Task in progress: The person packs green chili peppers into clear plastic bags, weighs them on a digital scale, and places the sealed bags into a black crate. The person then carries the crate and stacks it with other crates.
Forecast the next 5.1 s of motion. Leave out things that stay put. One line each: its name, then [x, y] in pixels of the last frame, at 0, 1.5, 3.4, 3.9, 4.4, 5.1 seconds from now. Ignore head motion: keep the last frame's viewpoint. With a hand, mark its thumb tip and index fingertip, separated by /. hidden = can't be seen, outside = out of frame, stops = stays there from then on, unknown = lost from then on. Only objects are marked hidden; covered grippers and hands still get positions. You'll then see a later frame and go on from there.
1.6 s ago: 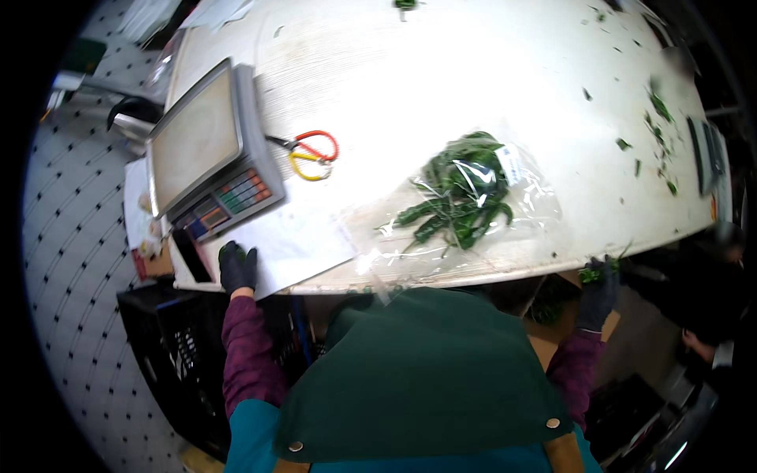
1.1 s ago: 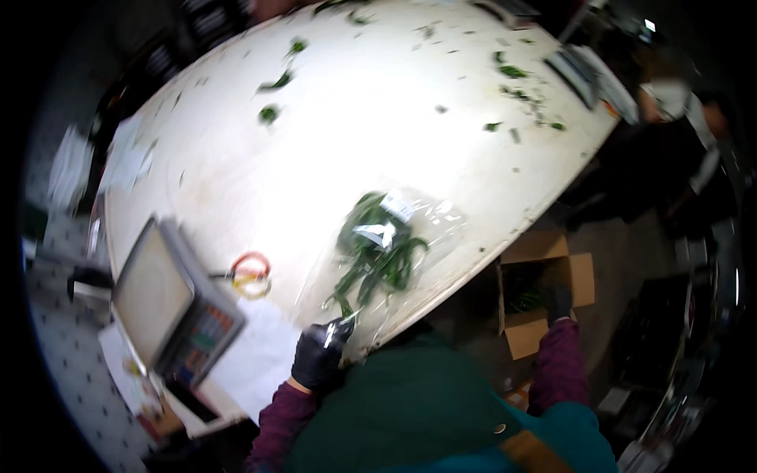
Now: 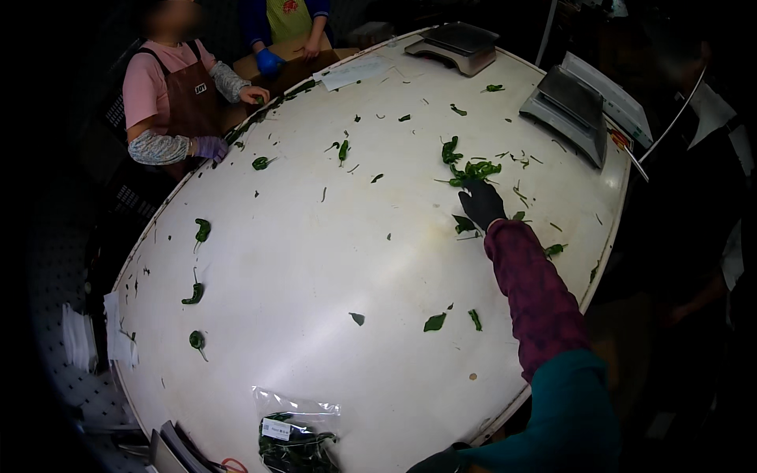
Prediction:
clear labeled bag of green chili peppers: [296, 440] [304, 425] outside outside outside outside
green chili pepper: [478, 173] outside hidden hidden hidden hidden
left hand: outside/[287, 459] outside outside unknown
right hand: [460, 194]/[463, 186] outside outside unknown

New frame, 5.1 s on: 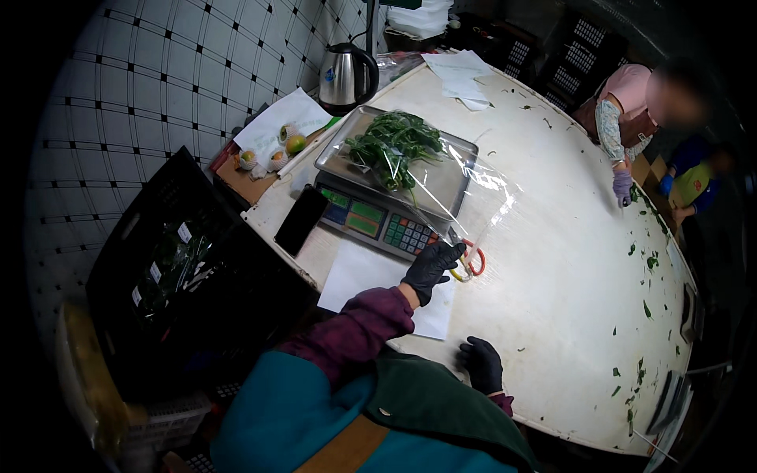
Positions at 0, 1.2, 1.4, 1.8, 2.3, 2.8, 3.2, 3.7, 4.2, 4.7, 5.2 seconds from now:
clear labeled bag of green chili peppers: [402, 156] [429, 167] [436, 179] [420, 147] [400, 162] [386, 158] [385, 164] [396, 164] [400, 164] [405, 160] [403, 159]
left hand: [459, 250]/[459, 250] [392, 187]/[406, 194] [415, 176]/[426, 181] [359, 140]/[368, 141] [314, 245]/[317, 251] [338, 266]/[342, 252] [329, 274]/[332, 273] [331, 244]/[333, 250] [308, 228]/[311, 212] [335, 222]/[357, 207] [344, 133]/[351, 141]
right hand: [479, 344]/[471, 339] [476, 172]/[469, 185] [515, 140]/[489, 149] [508, 148]/[492, 150] [472, 272]/[468, 270] [371, 253]/[373, 230] [335, 272]/[329, 253] [331, 268]/[331, 261] [491, 410]/[504, 397] [427, 267]/[421, 240] [465, 161]/[458, 166]

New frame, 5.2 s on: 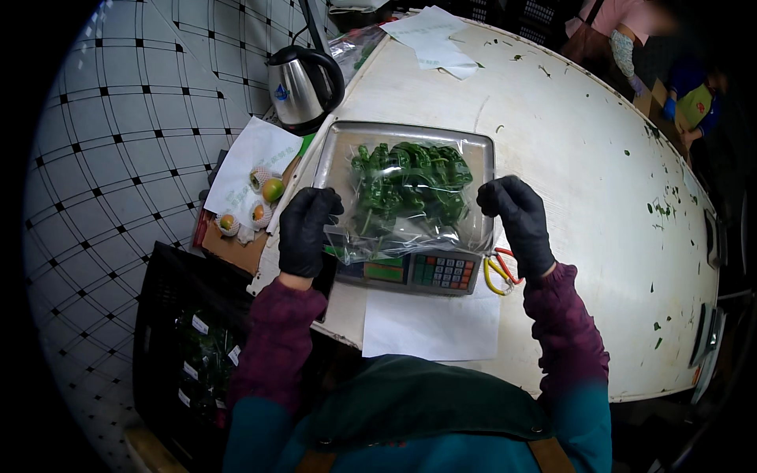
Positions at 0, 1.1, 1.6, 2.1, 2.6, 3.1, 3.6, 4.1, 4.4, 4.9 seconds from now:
clear labeled bag of green chili peppers: [408, 192] [410, 194] [448, 272] [438, 329] [474, 352] [484, 371] [459, 361] [425, 384] [241, 408] [209, 428]
left hand: [325, 195]/[336, 199] [357, 180]/[346, 169] [382, 284]/[378, 246] [381, 352]/[391, 323] [412, 373]/[439, 359] [444, 379]/[463, 362] [422, 374]/[445, 357] [366, 410]/[385, 391] [222, 440]/[206, 418] [188, 443]/[184, 431]
right hand: [493, 188]/[483, 194] [454, 178]/[468, 155] [486, 273]/[466, 243] [452, 338]/[440, 313] [485, 358]/[471, 341] [529, 366]/[519, 356] [554, 365]/[556, 362] [565, 432]/[565, 427] [507, 407]/[508, 399] [423, 368]/[426, 352]

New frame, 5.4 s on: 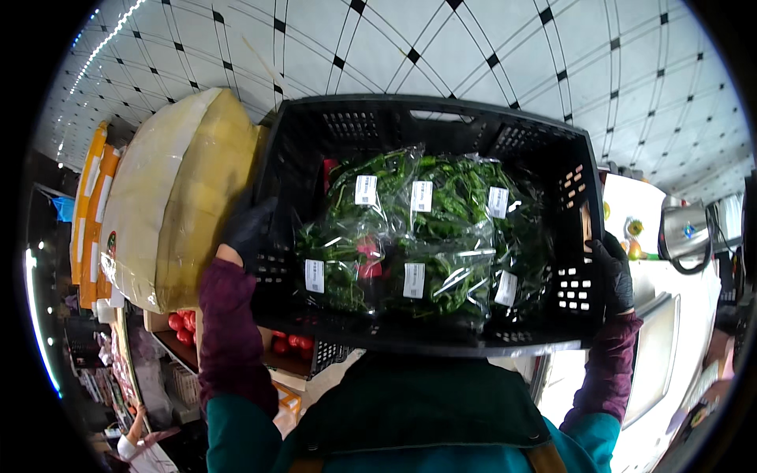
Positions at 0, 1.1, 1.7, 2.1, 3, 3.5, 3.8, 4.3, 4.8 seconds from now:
clear labeled bag of green chili peppers: [337, 272] [346, 414] [357, 458] outside outside [196, 462] [203, 446] [222, 427] [227, 395]
black plastic crate: [426, 231] [416, 327] [388, 425] outside [180, 458] [151, 408] [153, 396] [167, 382] [174, 359]
left hand: [267, 197]/[265, 189] [247, 420]/[241, 406] [290, 435]/[289, 422] outside outside [164, 471]/[167, 467] [165, 461]/[168, 457] [178, 447]/[181, 444] [186, 430]/[191, 436]
right hand: [598, 248]/[594, 238] [656, 331]/[652, 304] outside/[558, 472] outside [126, 438]/[124, 429] [96, 369]/[96, 355] [101, 348]/[105, 334] [125, 330]/[125, 319] [136, 270]/[136, 266]

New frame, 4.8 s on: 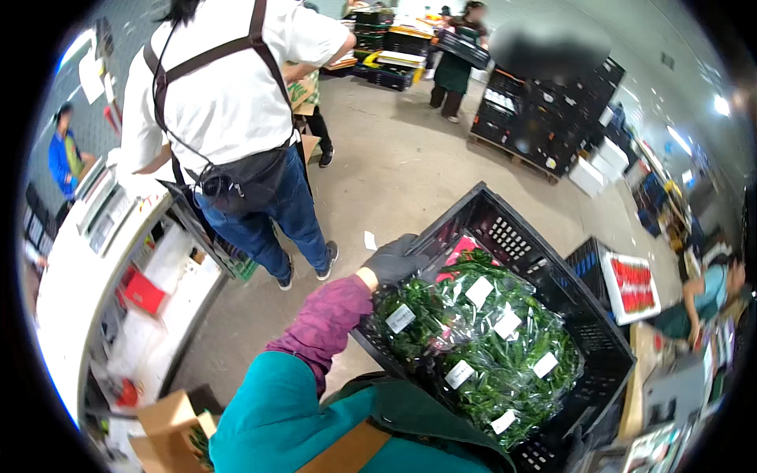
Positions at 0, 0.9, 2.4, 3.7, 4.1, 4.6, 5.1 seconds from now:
clear labeled bag of green chili peppers: [410, 317] [446, 346] [469, 397] [496, 428] [515, 417] [520, 397] [528, 395]
black plastic crate: [494, 337] [507, 330] [520, 355] [489, 358] [495, 360] [498, 344] [503, 337]
left hand: [434, 265]/[428, 252] [433, 295]/[417, 279] [425, 354]/[400, 331] [450, 434]/[439, 431] [455, 438]/[449, 433] [508, 446]/[495, 452] [524, 409]/[493, 437]
right hand: [583, 411]/[586, 407] [586, 371]/[586, 368] [582, 371]/[584, 359] [542, 303]/[538, 302] [539, 291]/[534, 283] [520, 261]/[512, 259] [521, 251]/[512, 250]

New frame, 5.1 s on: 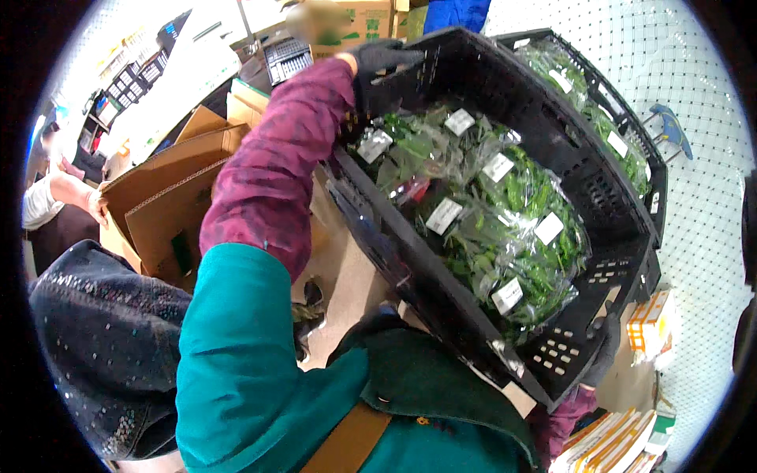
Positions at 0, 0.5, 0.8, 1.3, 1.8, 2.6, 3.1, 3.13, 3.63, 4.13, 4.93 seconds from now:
clear labeled bag of green chili peppers: [388, 154] [389, 154] [406, 160] [398, 150] stops
black plastic crate: [491, 213] [483, 223] [486, 215] [479, 202] stops
strip of red tape: hidden [388, 264] [388, 264] [388, 264] [388, 264] [390, 261] [380, 256] [377, 253] [377, 249] hidden hidden
left hand: [424, 60]/[407, 57] [325, 115]/[324, 92] [378, 158]/[350, 117] [349, 234]/[339, 218] [404, 278]/[399, 273] [402, 275]/[401, 273] [371, 275]/[371, 268] [367, 276]/[367, 268] [354, 314]/[342, 297] [346, 266]/[341, 265] [439, 417]/[439, 416]
right hand: [613, 318]/[610, 302] [635, 302]/[625, 297] [628, 301]/[616, 301] [622, 330]/[644, 313] [524, 368]/[545, 341] [525, 374]/[545, 349] [525, 377]/[545, 353] [523, 376]/[542, 352] [524, 385]/[548, 357] [531, 381]/[554, 355] [551, 440]/[555, 433]

